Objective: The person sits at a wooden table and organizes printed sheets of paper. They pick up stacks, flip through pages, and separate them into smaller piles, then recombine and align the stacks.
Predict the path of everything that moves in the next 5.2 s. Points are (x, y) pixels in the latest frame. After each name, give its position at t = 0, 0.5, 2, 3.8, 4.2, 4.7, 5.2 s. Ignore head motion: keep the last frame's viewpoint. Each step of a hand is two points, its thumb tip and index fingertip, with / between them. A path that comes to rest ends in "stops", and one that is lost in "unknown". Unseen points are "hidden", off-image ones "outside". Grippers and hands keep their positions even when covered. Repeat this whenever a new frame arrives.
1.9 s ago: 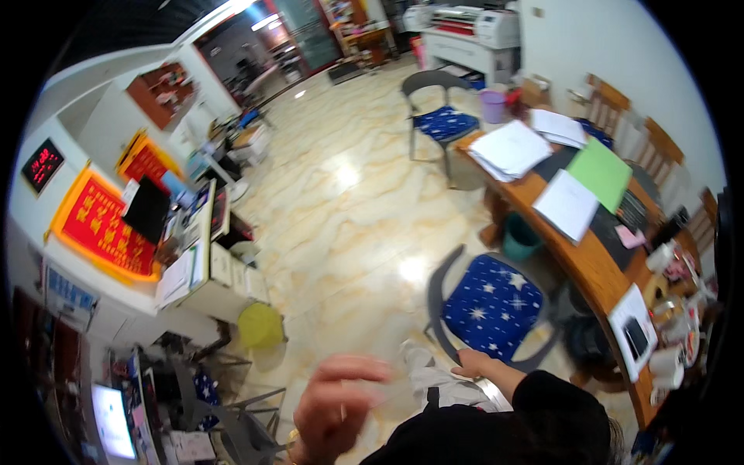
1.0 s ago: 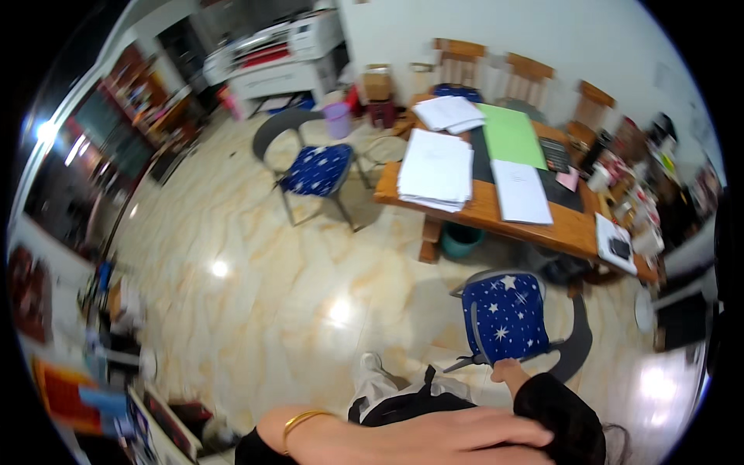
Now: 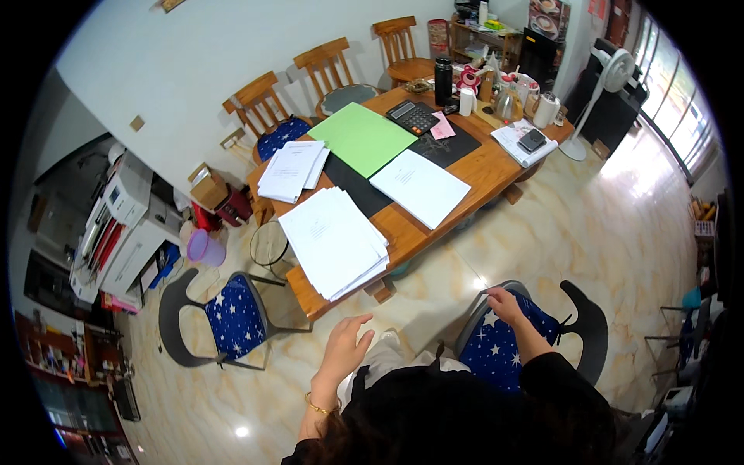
neat thick stack of printed sheets: (420, 187) (420, 187) (422, 187) (469, 183) (444, 181) (443, 176) (435, 194)
left hand: (370, 334)/(368, 319) (399, 254)/(399, 241) (392, 186)/(382, 183) (437, 190)/(418, 184) (426, 196)/(398, 184) (422, 191)/(405, 187) (421, 223)/(418, 222)
right hand: (487, 302)/(487, 297) (541, 297)/(547, 285) (418, 143)/(414, 128) (509, 194)/(503, 181) (483, 167)/(473, 152) (469, 167)/(467, 153) (466, 184)/(461, 174)

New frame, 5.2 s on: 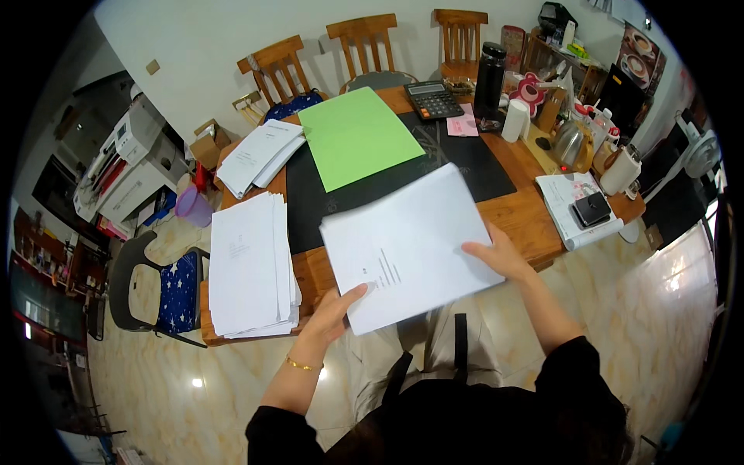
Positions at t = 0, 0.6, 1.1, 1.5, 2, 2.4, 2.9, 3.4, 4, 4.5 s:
neat thick stack of printed sheets: (409, 249) (421, 256) (407, 237) (411, 233) (395, 246) (405, 241) (463, 273) (482, 260) (417, 189) (420, 204)
left hand: (366, 288)/(371, 280) (371, 308)/(365, 286) (348, 257)/(331, 239) (350, 256)/(327, 231) (352, 263)/(330, 242) (377, 289)/(346, 271) (417, 332)/(411, 286) (394, 314)/(389, 266) (379, 209)/(352, 179) (373, 201)/(351, 176)
right hand: (465, 249)/(468, 229) (487, 264)/(496, 233) (468, 229)/(482, 197) (474, 233)/(483, 204) (400, 245)/(394, 192) (446, 240)/(444, 208) (485, 240)/(468, 242) (503, 245)/(491, 227) (449, 196)/(464, 164) (449, 207)/(460, 178)

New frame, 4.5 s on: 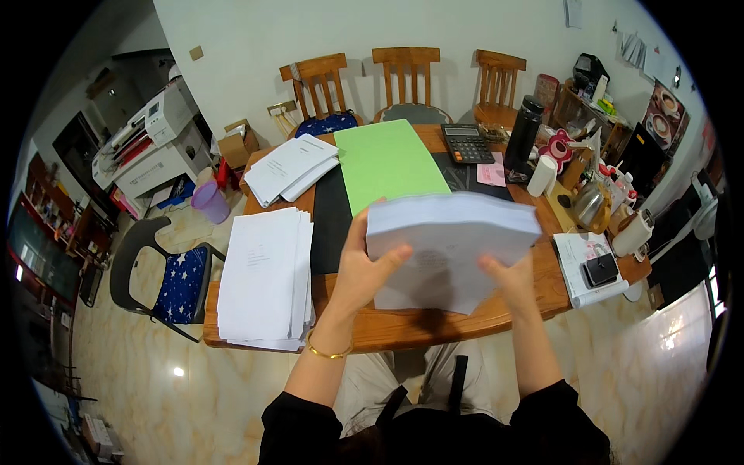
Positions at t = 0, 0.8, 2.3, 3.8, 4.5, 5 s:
neat thick stack of printed sheets: (448, 250) (436, 253) (513, 262) (507, 265) stops
large uneven stack of printed sheets: (265, 277) (265, 277) (265, 277) (352, 293) stops
left hand: (406, 243)/(386, 212) (400, 252)/(378, 219) outside (319, 333)/(299, 314) (371, 353)/(368, 334) (380, 353)/(371, 330)
right hand: (472, 257)/(486, 230) (468, 261)/(478, 236) (541, 288)/(547, 284) (418, 317)/(419, 301) (405, 338)/(397, 327) (393, 352)/(403, 341)

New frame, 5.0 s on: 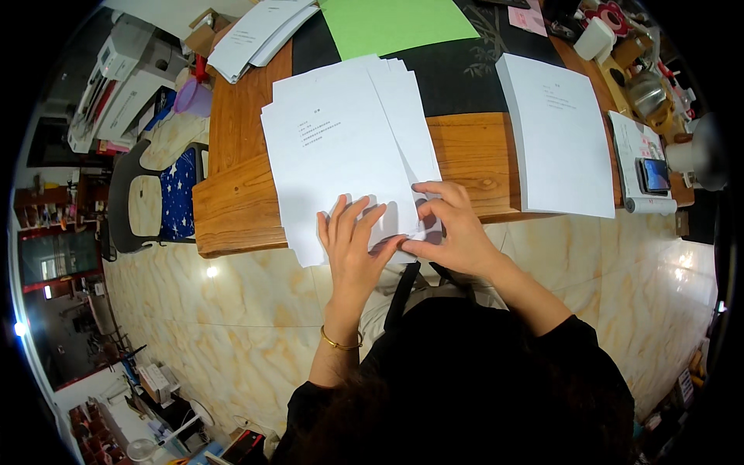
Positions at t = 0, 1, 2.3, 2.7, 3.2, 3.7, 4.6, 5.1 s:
large uneven stack of printed sheets: (349, 157) (354, 158) (362, 151) (360, 150) (371, 165) (384, 171) (366, 187) (335, 206)
left hand: (396, 238)/(381, 209) (390, 234)/(377, 212) (375, 225)/(370, 221) (383, 228)/(365, 203) (347, 214)/(348, 188) (391, 232)/(395, 217) (375, 225)/(384, 208) (383, 229)/(392, 212)
right hand: (412, 239)/(424, 223) (409, 234)/(418, 224) (404, 218)/(410, 194) (416, 219)/(412, 207) (418, 196)/(417, 182) (445, 238)/(440, 233) (431, 235)/(418, 225) (428, 228)/(421, 224)

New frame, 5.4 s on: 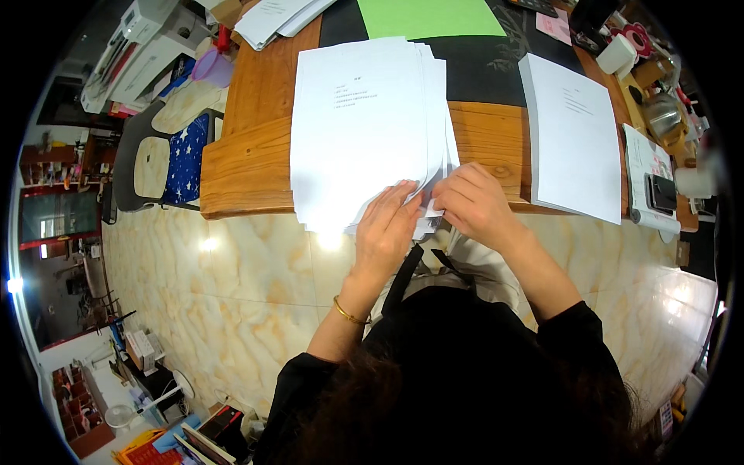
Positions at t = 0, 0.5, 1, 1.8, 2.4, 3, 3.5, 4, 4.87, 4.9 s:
large uneven stack of printed sheets: (370, 134) (372, 132) (378, 133) (369, 130) (363, 135) (362, 135) (362, 136) (357, 134) stops
left hand: (411, 209)/(417, 194) (412, 208)/(422, 198) (412, 211)/(415, 197) (369, 181)/(381, 162) (380, 184)/(386, 167) (394, 193)/(394, 168) (384, 182)/(388, 168) (377, 180)/(378, 170) (370, 179)/(375, 162) (370, 179)/(375, 162)
right hand: (445, 207)/(444, 205) (448, 215)/(454, 211) (447, 209)/(451, 205) (438, 195)/(433, 181) (436, 193)/(439, 187) (439, 195)/(445, 190) (423, 203)/(417, 198) (428, 199)/(428, 191) stops

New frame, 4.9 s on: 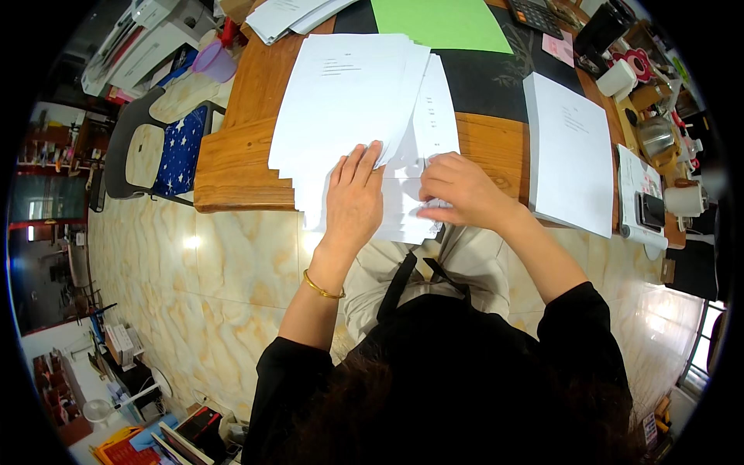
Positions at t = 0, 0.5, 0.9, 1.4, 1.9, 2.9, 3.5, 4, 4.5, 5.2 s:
left hand: (373, 182)/(379, 165) (373, 176)/(380, 156) (369, 172)/(375, 155) (380, 167)/(376, 157) (373, 143)/(374, 140) (377, 156)/(392, 135) (386, 164)/(393, 147) (381, 158)/(386, 137) (373, 165)/(387, 145) (405, 190)/(402, 170)
right hand: (429, 200)/(428, 192) (419, 154)/(408, 152) (420, 161)/(410, 154) (410, 160)/(405, 157) (420, 169)/(414, 165) (436, 178)/(430, 166) (430, 176)/(423, 168) (431, 180)/(431, 169) (434, 189)/(422, 179) (429, 186)/(433, 181)

